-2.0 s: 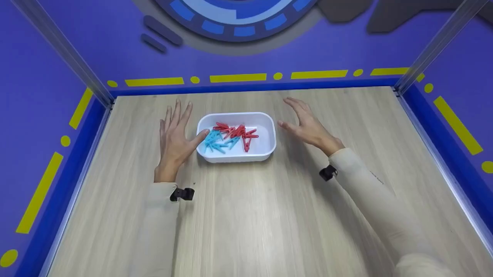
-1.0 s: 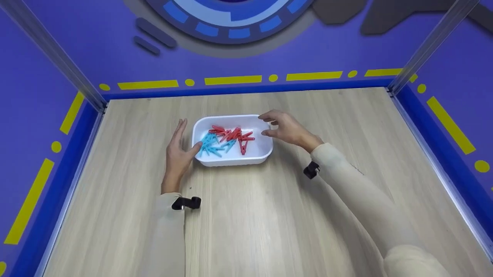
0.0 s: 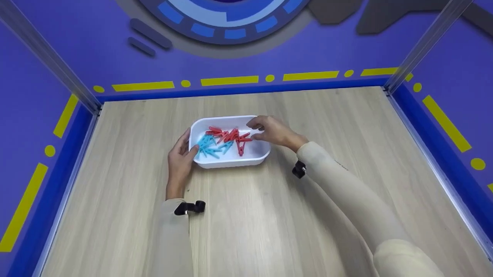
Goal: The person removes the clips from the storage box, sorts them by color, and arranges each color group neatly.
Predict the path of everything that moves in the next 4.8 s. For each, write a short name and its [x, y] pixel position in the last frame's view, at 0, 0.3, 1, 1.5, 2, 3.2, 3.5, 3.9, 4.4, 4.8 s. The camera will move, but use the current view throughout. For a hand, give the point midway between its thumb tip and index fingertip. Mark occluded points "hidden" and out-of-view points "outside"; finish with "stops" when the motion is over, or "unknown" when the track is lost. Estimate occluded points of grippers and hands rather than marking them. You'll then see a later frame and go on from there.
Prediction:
red clothespin: [244, 138] [244, 138] [244, 138] [244, 138] [245, 137] [256, 122] [262, 118] [273, 112] [284, 114] [288, 116]
right hand: [252, 136] [249, 137] [246, 139] [246, 142] [248, 140] [261, 127] [267, 123] [278, 117] [287, 120] [289, 122]

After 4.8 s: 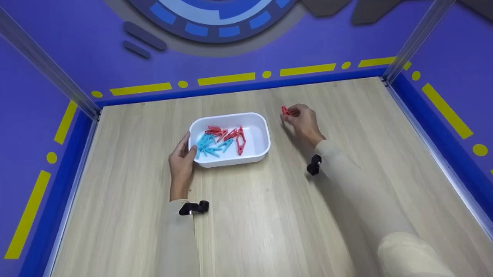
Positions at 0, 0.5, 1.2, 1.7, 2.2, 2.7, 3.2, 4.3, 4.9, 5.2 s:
right hand: [288, 118] [289, 123] [289, 124] [289, 125] [286, 118] [270, 127] [253, 137] [243, 145] [244, 147] [245, 150]

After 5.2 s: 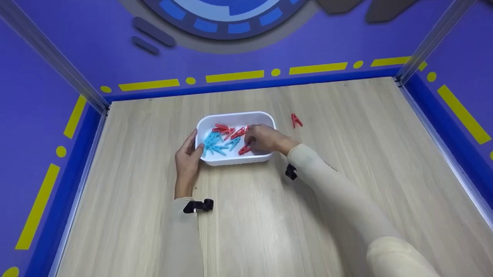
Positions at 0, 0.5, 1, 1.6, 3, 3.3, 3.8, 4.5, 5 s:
red clothespin: [245, 149] [243, 137] [258, 121] [283, 109] [308, 116] stops
right hand: [251, 149] [251, 141] [267, 128] [290, 117] [313, 123] stops

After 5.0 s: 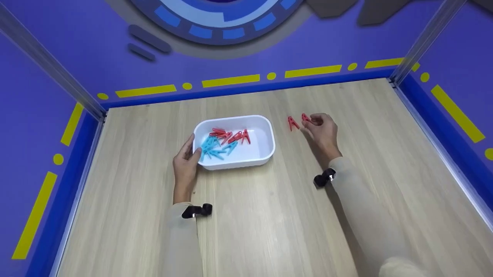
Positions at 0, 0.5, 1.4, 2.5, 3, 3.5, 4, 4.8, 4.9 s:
red clothespin: [235, 138] [235, 138] [235, 138] [235, 138] [233, 139] [231, 136] [238, 130] [274, 117] [279, 116]
right hand: [309, 123] [290, 120] [253, 131] [242, 136] [242, 138] [239, 135] [247, 129] [284, 116] [289, 115]

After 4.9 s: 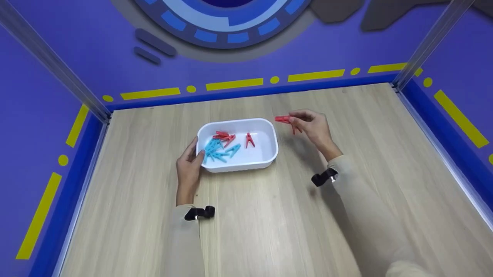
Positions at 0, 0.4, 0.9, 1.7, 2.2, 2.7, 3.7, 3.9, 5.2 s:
red clothespin: [283, 119] [304, 118] [318, 121] [322, 124] stops
right hand: [292, 119] [313, 119] [326, 122] [329, 126] [329, 127] [326, 130] [330, 129] [330, 129] [326, 131]

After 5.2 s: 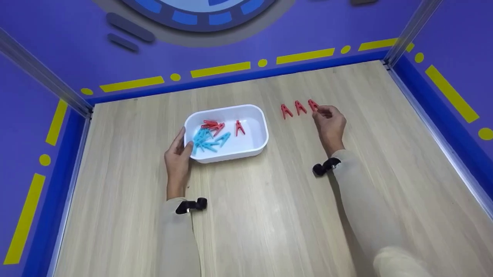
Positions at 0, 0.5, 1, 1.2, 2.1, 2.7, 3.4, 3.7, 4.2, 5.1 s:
red clothespin: [239, 127] [239, 127] [239, 127] [239, 127] [239, 127] [238, 127] [231, 129] [232, 129] [230, 129] [236, 114]
right hand: [317, 114] [316, 115] [294, 116] [282, 118] [247, 125] [240, 126] [235, 133] [235, 134] [234, 134] [242, 120]

